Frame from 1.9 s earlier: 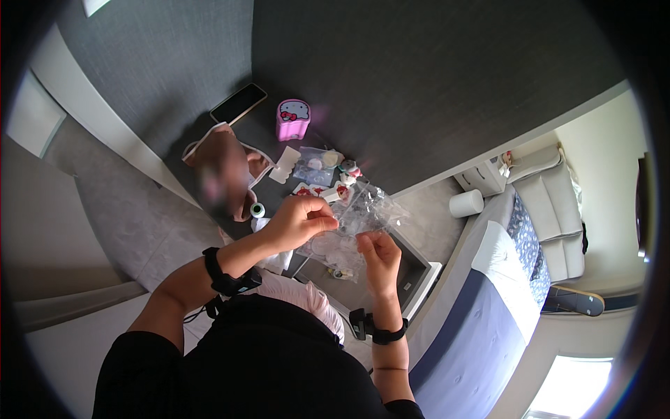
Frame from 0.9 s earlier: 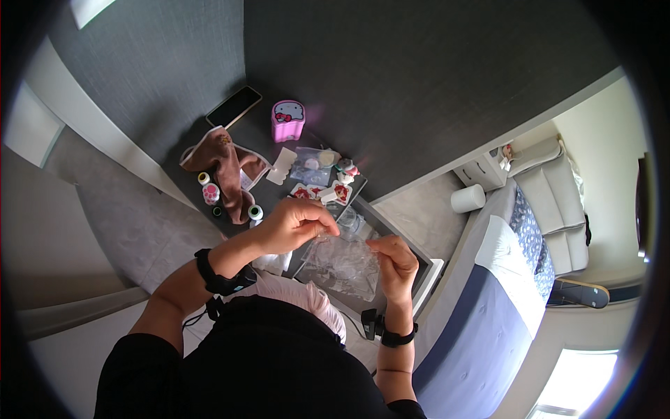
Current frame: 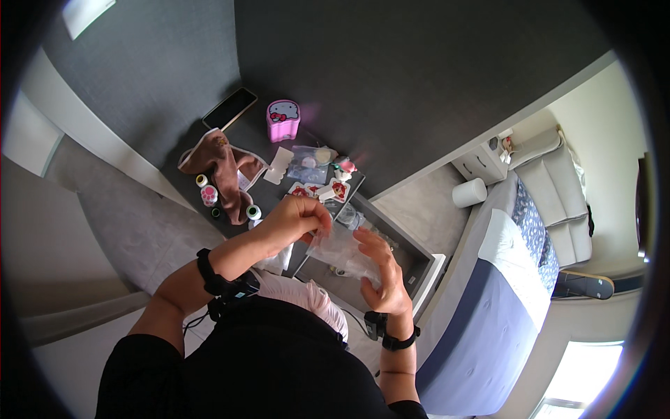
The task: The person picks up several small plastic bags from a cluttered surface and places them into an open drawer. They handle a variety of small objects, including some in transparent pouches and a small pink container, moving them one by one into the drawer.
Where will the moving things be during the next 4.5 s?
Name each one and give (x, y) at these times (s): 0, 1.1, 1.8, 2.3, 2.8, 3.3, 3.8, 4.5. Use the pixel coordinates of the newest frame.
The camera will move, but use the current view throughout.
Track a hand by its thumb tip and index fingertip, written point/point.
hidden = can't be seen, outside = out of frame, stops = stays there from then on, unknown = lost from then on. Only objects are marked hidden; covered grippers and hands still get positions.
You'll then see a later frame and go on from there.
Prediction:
clear plastic bag with white contents: (342, 253) (387, 261) (400, 264) (400, 259) (397, 257) (408, 256) (401, 258) (402, 259)
left hand: (323, 226)/(328, 227) (320, 252)/(322, 243) (281, 204)/(285, 187) (293, 206)/(298, 187) (288, 212)/(295, 192) (292, 216)/(298, 195) stops
right hand: (369, 277)/(362, 250) (330, 270)/(341, 249) (386, 266)/(388, 269) (385, 267)/(390, 269) (383, 264)/(387, 270) (374, 271)/(383, 258) (372, 268)/(372, 270) (368, 265)/(366, 266)

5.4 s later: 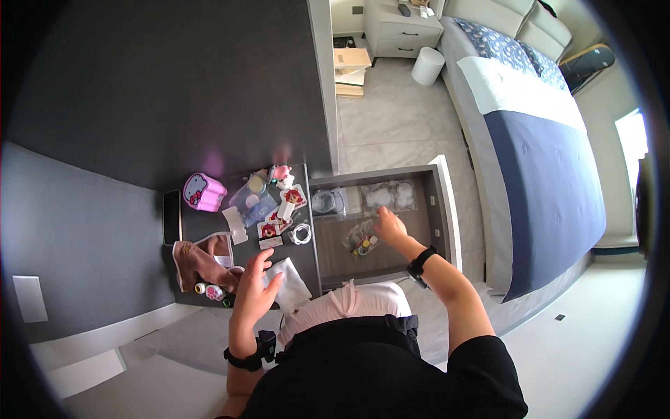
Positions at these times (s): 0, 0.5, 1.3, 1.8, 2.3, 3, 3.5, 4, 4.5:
clear bag of small colorful items: (363, 241) (365, 243) (365, 203) (363, 207) (364, 207) (363, 202) (358, 202) (356, 203) (358, 196)
right hand: (375, 226)/(377, 210) (371, 230)/(371, 227) (379, 190)/(388, 181) (372, 211)/(385, 204) (377, 205)/(375, 207) (377, 201)/(384, 196) (374, 216)/(360, 199) (371, 215)/(360, 197) (369, 218)/(356, 201)

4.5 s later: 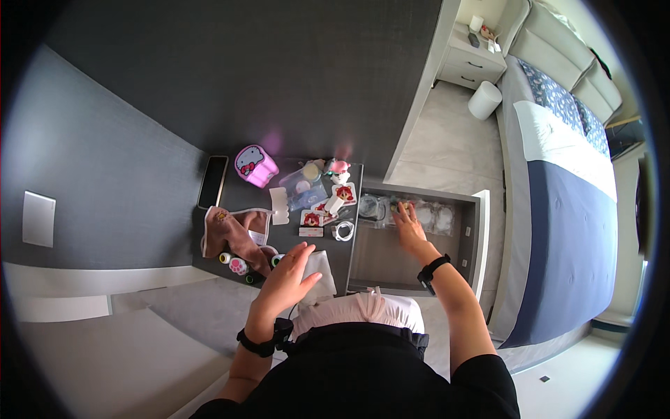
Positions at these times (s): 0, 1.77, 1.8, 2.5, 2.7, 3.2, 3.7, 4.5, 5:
white scalloped plastic divider: (280, 205) (280, 203) (281, 204) (323, 242) (362, 267) (394, 232) (379, 204) (379, 200) (370, 201)
left hand: (319, 275)/(311, 247) (286, 210)/(281, 197) (288, 206)/(282, 193) (310, 263)/(308, 242) (341, 292)/(347, 270) (339, 280)/(338, 258) (314, 271)/(309, 251) (312, 268)/(305, 245) (328, 272)/(321, 259)
right hand: (402, 233)/(394, 213) (419, 255)/(415, 237) (420, 258)/(416, 241) (391, 261)/(389, 246) (381, 257)/(379, 254) (410, 234)/(406, 229) (386, 202)/(388, 198) (365, 229)/(364, 205) (364, 202)/(361, 191)

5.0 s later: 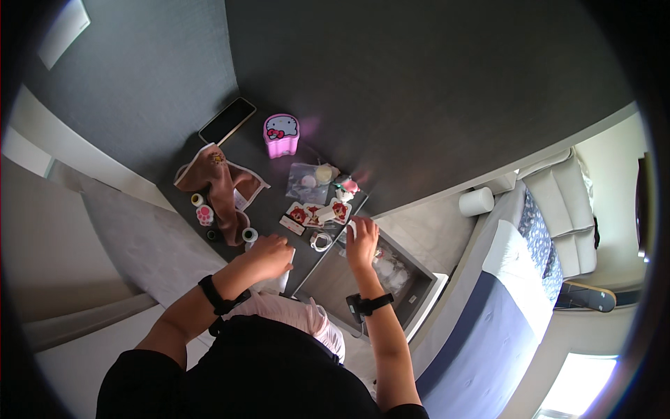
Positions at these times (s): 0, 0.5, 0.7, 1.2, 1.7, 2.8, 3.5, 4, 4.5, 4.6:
small white box: (326, 214) (327, 212) (327, 214) (370, 225) (346, 249) hidden hidden (358, 236) stops
left hand: (285, 269)/(284, 254) (292, 283)/(287, 255) (292, 284)/(288, 255) (292, 281)/(290, 258) (284, 281)/(283, 253) (276, 273)/(275, 250) (280, 272)/(277, 249) (279, 272)/(279, 247) (276, 271)/(280, 249) (272, 268)/(276, 246)
right hand: (349, 227)/(353, 216) (332, 219)/(332, 203) (333, 216)/(335, 204) (376, 228)/(379, 226) (347, 238)/(347, 240) (335, 226)/(334, 235) (330, 238)/(336, 222) (345, 272)/(348, 262) unknown

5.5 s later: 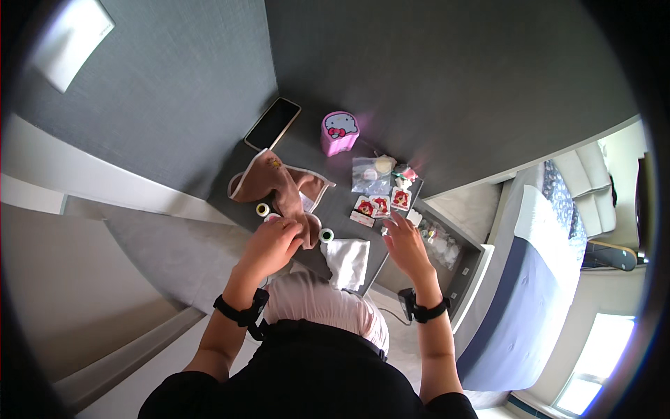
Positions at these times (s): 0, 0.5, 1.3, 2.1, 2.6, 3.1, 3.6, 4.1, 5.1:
frosted pouch with dark blue item: (372, 176) (373, 176) (344, 220) (370, 265) (425, 295) (477, 321) (474, 345) (469, 349) (470, 341)
left hand: (297, 240)/(298, 229) (302, 248)/(302, 237) (343, 254)/(345, 230) (355, 271)/(361, 268) (404, 294)/(410, 278) (447, 316)/(457, 312) (449, 337)/(469, 333) (450, 336)/(467, 336) (438, 336)/(453, 335)
right hand: (386, 239)/(385, 221) (387, 176)/(387, 175) (395, 254)/(394, 220) (391, 284)/(386, 272) (434, 299)/(427, 290) (473, 321)/(470, 318) (478, 325)/(475, 333) (474, 329)/(474, 326) (472, 331)/(472, 336)

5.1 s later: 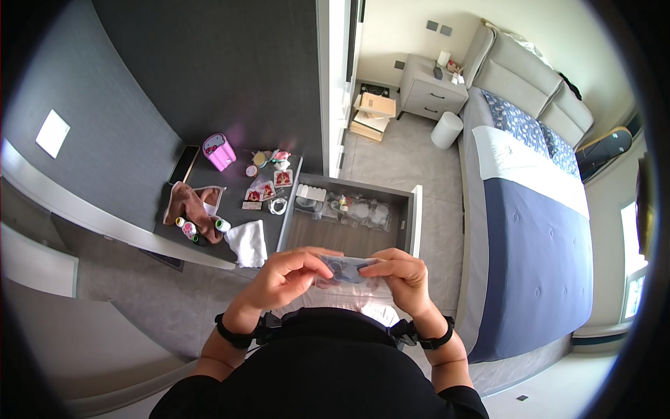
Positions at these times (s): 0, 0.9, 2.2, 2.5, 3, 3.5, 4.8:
frosted pouch with dark blue item: (347, 274) (339, 282) (317, 276) (318, 279) (394, 226) stops
left hand: (314, 281)/(327, 274) (323, 278)/(330, 271) (310, 283)/(309, 274) (310, 276)/(312, 263) (277, 278)/(262, 253) (277, 292)/(260, 255) (285, 287)/(266, 250)
right hand: (378, 271)/(365, 273) (367, 279)/(352, 274) (337, 274)/(335, 277) (338, 279)/(339, 276) (389, 234)/(387, 234) (394, 233)/(394, 232) (379, 247)/(394, 232)

